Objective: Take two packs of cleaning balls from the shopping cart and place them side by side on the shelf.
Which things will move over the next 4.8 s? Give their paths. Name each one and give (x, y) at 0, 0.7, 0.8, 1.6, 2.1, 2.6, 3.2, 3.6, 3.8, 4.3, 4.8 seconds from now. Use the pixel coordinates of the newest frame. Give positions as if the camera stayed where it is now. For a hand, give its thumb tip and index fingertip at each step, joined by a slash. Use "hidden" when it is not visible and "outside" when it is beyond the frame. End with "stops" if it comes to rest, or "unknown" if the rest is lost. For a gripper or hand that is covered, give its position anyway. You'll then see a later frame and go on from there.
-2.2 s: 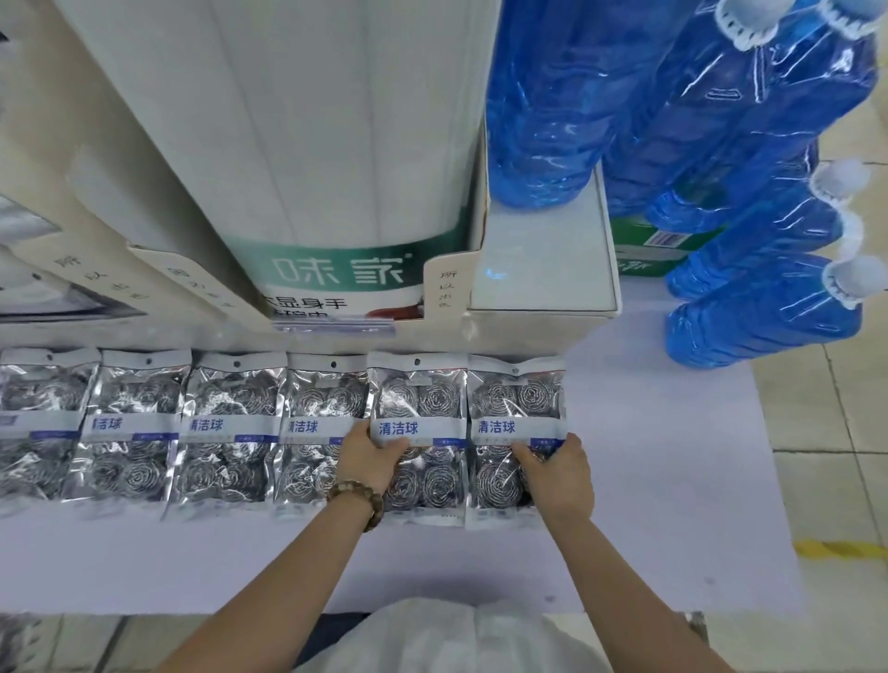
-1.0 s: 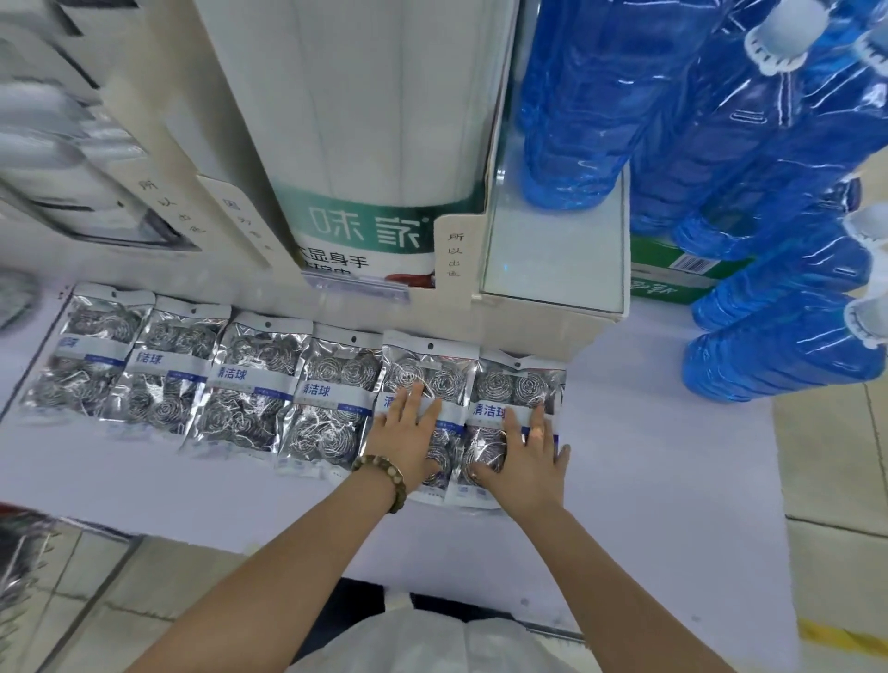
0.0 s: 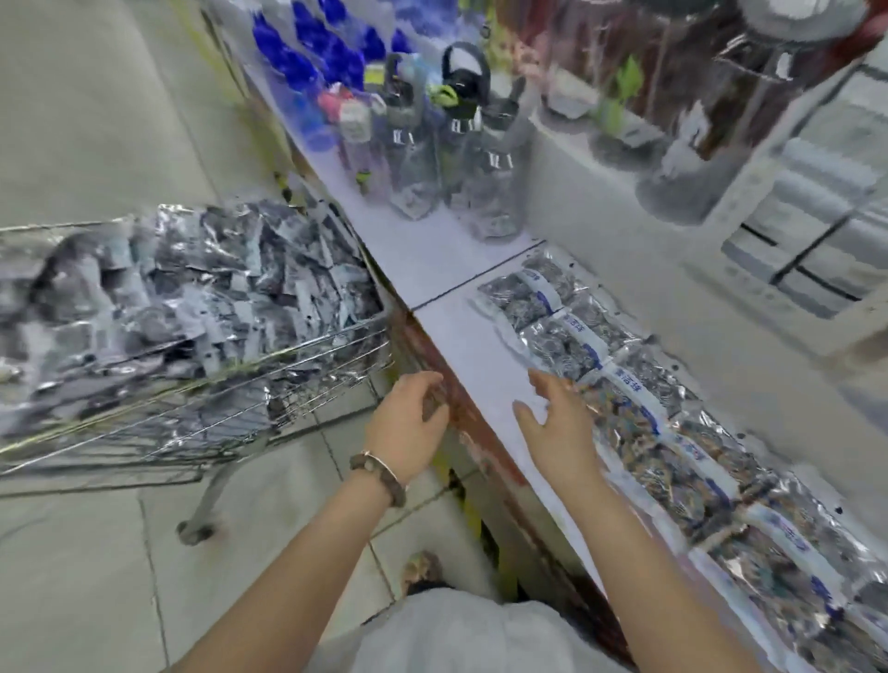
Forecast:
pack of steel cleaning balls: hidden (90, 321) (90, 321) (81, 305) (92, 297) (83, 273) (73, 229) (195, 222) (252, 228) (388, 272) (542, 348)
pack of steel cleaning balls: hidden (174, 219) (174, 219) (152, 212) (180, 234) (173, 234) (206, 198) (295, 217) (347, 234) (485, 317) (638, 444)
left hand: (445, 400)/(443, 370) (231, 343)/(221, 331) (217, 340)/(205, 331) (94, 331)/(102, 355) (119, 301)/(101, 334) (103, 282)/(104, 295) (64, 237)/(58, 237) (190, 220)/(185, 217) (248, 226)/(245, 225) (386, 264)/(384, 262) (546, 343)/(538, 331)
right hand: (518, 399)/(527, 369) (298, 303)/(298, 286) (283, 285)/(282, 270) (188, 235)/(189, 224) (203, 245)/(204, 212) (188, 246)/(202, 223) (220, 209)/(245, 189) (302, 223)/(338, 213) (351, 240)/(389, 234) (485, 323)/(528, 330) (635, 443)/(691, 476)

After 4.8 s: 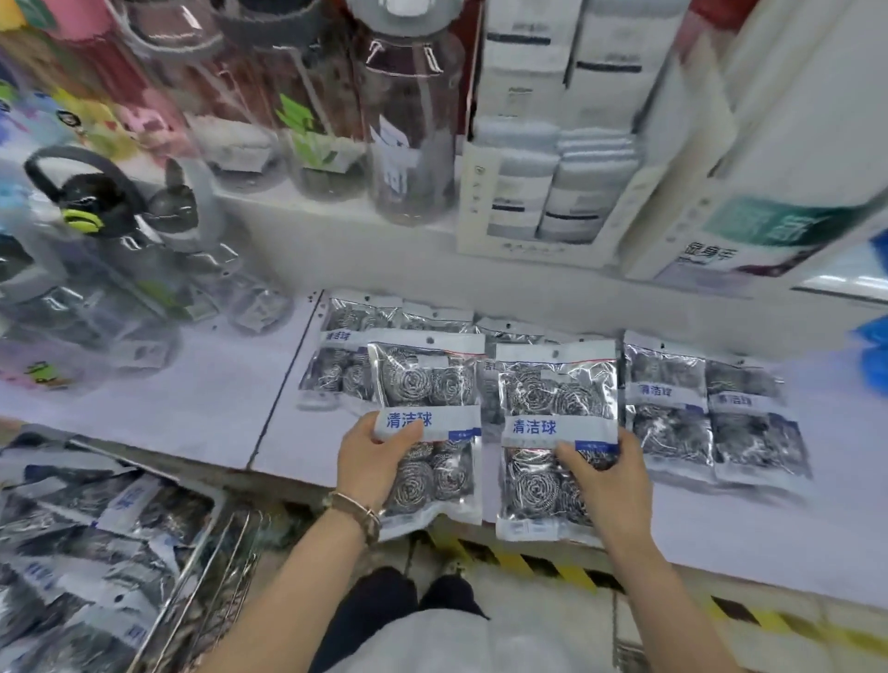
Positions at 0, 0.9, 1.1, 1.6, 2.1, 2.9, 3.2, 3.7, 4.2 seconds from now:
pack of steel cleaning balls: (427, 427) (505, 373) (504, 373) (509, 367) (509, 367) (509, 367) (509, 367) (509, 367) hidden
pack of steel cleaning balls: (558, 436) (591, 381) (588, 386) (588, 382) (588, 382) (588, 382) (588, 382) (588, 382) hidden
left hand: (428, 421)/(410, 413) (506, 352)/(471, 353) (504, 353)/(470, 354) (524, 384)/(510, 330) (530, 413)/(533, 356) (506, 378)/(495, 348) (422, 395)/(403, 366) (172, 549)/(142, 527) outside
right hand: (558, 441)/(605, 425) (599, 384)/(631, 376) (596, 388)/(621, 383) (575, 406)/(603, 361) (564, 416)/(595, 375) (541, 381)/(544, 361) (467, 386)/(462, 358) (241, 487)/(230, 455) (32, 630)/(28, 595)

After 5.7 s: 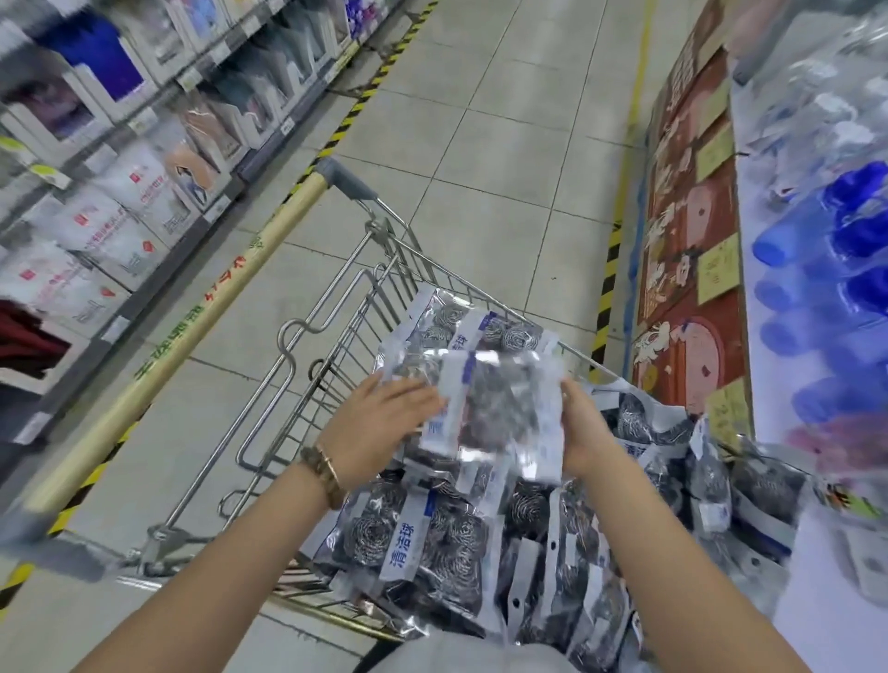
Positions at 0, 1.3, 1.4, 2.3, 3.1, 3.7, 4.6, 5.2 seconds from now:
pack of steel cleaning balls: (475, 405) (516, 438) (518, 441) (680, 579) outside outside outside outside
pack of steel cleaning balls: hidden hidden (408, 406) (522, 480) outside outside outside outside
right hand: (539, 365)/(509, 383) (520, 446)/(528, 432) (522, 450)/(532, 436) (677, 603)/(736, 588) outside outside outside outside

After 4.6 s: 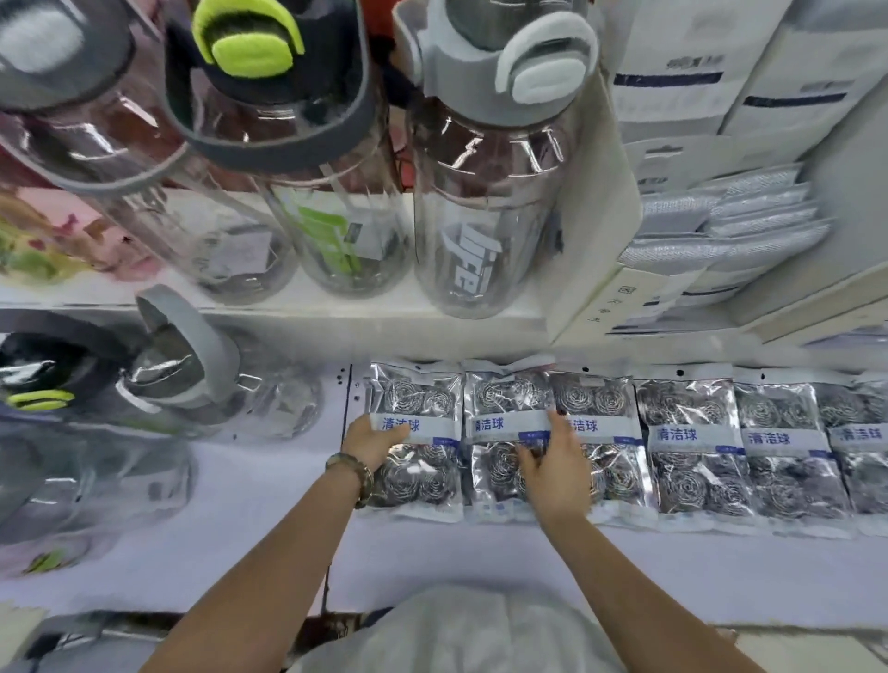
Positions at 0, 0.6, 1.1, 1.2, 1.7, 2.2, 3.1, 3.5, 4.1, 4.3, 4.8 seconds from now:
left hand: (419, 422)/(385, 420) (427, 465)/(378, 418) (462, 492)/(434, 415) (462, 492)/(433, 416) (458, 478)/(434, 418) (386, 571)/(350, 534) outside outside outside outside outside
right hand: (518, 443)/(548, 407) (491, 466)/(526, 433) (489, 458)/(533, 409) (490, 455)/(535, 408) (503, 457)/(533, 407) (447, 531)/(429, 482) outside outside outside outside outside

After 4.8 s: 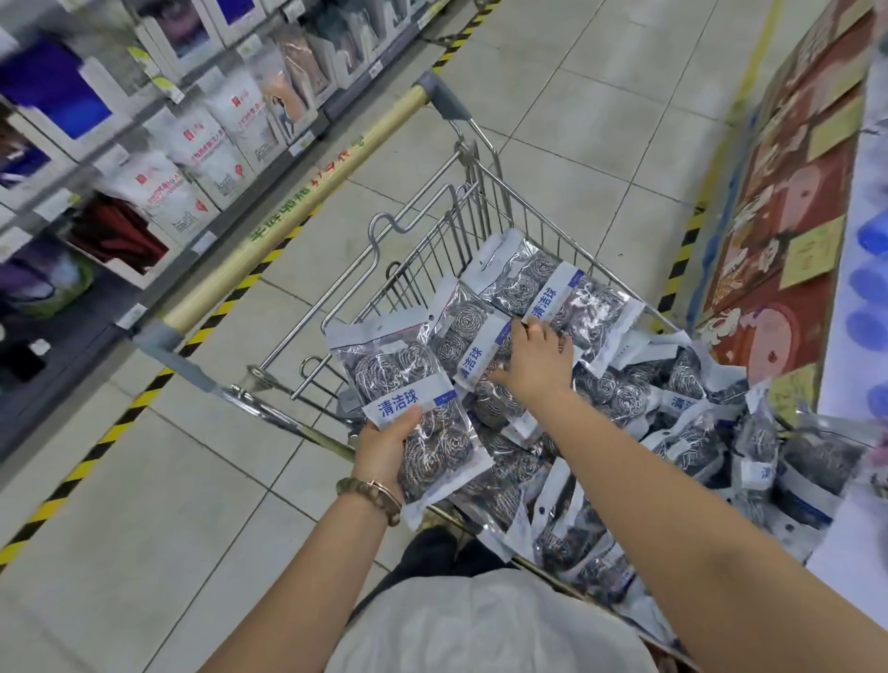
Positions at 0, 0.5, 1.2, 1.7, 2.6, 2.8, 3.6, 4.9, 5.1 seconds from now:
pack of steel cleaning balls: (408, 407) (389, 389) (422, 376) (547, 478) outside outside outside outside outside
pack of steel cleaning balls: (486, 354) (485, 375) (558, 403) (674, 602) outside outside outside outside outside
left hand: (427, 401)/(414, 407) (405, 387)/(383, 392) (428, 386)/(418, 373) (543, 480)/(534, 457) outside outside outside outside outside
right hand: (489, 369)/(518, 318) (491, 390)/(522, 381) (552, 439)/(594, 441) (657, 638)/(699, 664) outside outside outside outside unknown

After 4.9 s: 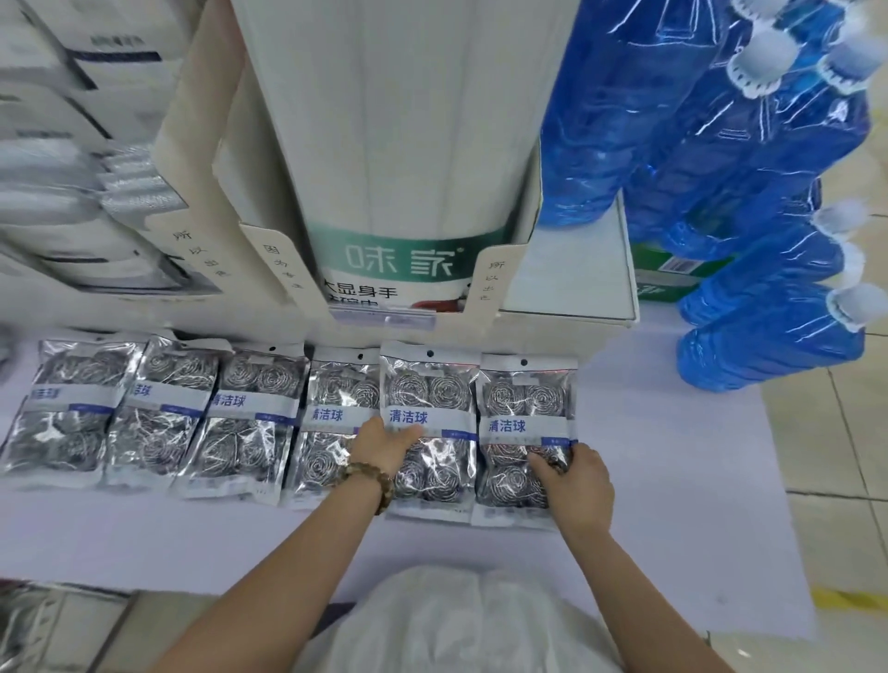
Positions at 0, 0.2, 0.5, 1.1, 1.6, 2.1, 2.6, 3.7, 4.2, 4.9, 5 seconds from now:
left hand: (425, 421)/(390, 414) (427, 440)/(380, 397) (467, 486)/(439, 415) (463, 482)/(440, 414) (336, 504)/(335, 467) outside outside outside outside outside outside
right hand: (531, 452)/(558, 455) (530, 457)/(575, 419) (490, 480)/(509, 428) (487, 473)/(504, 422) (386, 486)/(389, 446) outside outside outside outside outside outside

